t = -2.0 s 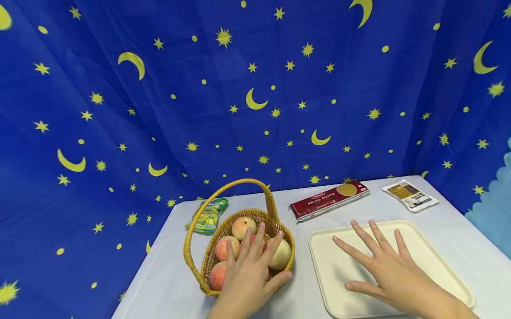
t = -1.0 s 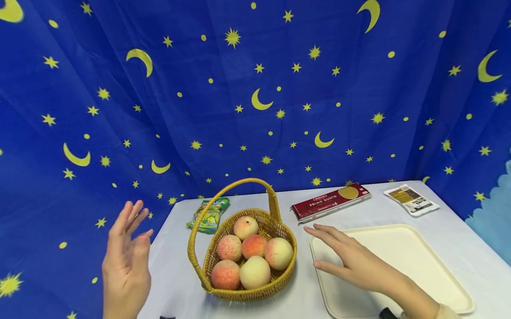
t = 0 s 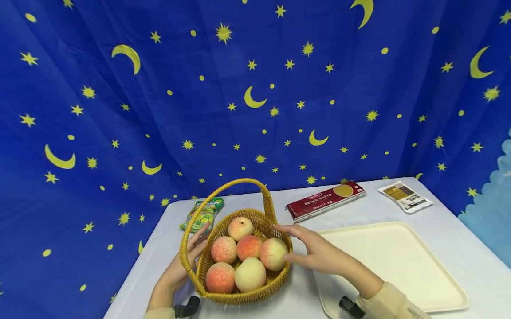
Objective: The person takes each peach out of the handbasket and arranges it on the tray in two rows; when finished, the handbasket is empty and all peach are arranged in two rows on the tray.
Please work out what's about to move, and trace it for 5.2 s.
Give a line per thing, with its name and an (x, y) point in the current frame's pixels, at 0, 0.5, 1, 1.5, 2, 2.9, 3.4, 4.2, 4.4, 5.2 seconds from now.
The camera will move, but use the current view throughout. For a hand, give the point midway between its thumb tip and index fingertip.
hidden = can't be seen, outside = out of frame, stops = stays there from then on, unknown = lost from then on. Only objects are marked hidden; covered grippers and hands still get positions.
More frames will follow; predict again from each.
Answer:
pale yellow and pink peach: (273, 254) (273, 254) (273, 254) (272, 255) (272, 252) (278, 233) (302, 227) (322, 233) (322, 235) (323, 239)
right hand: (276, 242) (267, 243) (263, 246) (265, 256) (264, 253) (273, 229) (297, 223) (317, 229) (317, 232) (320, 234)

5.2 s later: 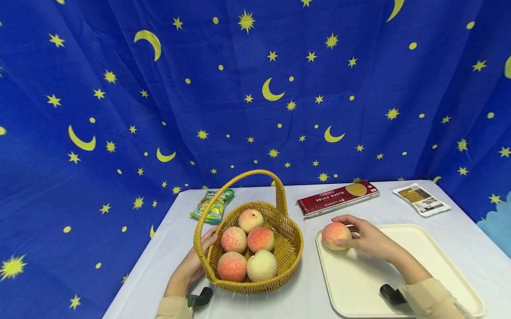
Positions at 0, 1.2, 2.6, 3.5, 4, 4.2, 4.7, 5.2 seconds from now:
pale yellow peach: (262, 267) (262, 267) (260, 267) (263, 267) (261, 258) (266, 248) (284, 231) (321, 222)
right hand: (332, 232) (294, 217) (250, 264) (254, 268) (255, 258) (261, 246) (276, 227) (317, 219)

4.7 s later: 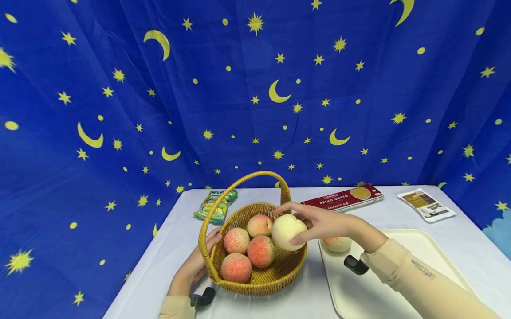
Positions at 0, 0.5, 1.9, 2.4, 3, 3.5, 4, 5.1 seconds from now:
pale yellow peach: (289, 232) (326, 224) (373, 233) (375, 234) (378, 237) stops
right hand: (281, 228) (322, 222) (368, 230) (365, 230) (371, 234) (374, 233) (374, 236) (374, 226)

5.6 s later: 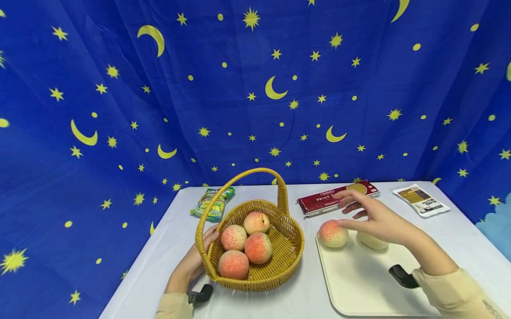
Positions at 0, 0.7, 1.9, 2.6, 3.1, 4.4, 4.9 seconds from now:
red-orange peach: (258, 248) (258, 248) (258, 249) (258, 249) (259, 250) (270, 243) (279, 234)
right hand: (335, 210) (266, 223) (248, 245) (250, 247) (250, 249) (265, 245) (274, 236)

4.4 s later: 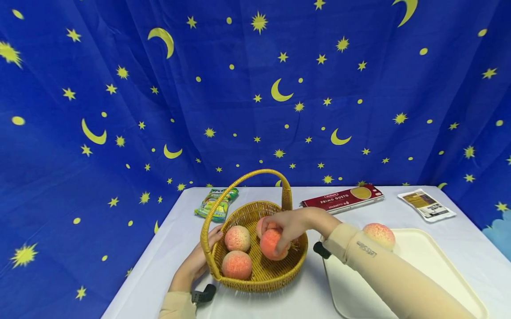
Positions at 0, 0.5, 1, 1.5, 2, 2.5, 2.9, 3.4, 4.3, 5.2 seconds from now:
red-orange peach: (274, 245) (283, 236) (298, 227) (329, 219) (368, 215) (404, 220) (417, 228) (418, 233) stops
right hand: (269, 246) (279, 237) (295, 229) (325, 220) (362, 213) (398, 218) (412, 224) (415, 230) (420, 232) (410, 207)

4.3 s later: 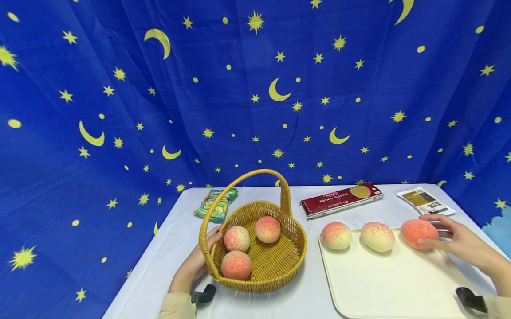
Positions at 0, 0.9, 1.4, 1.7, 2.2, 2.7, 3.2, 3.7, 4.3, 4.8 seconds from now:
right hand: (419, 231) (409, 205) (353, 205) (314, 213) (272, 219) (255, 217) (252, 217) (250, 220) (252, 228) (255, 233)

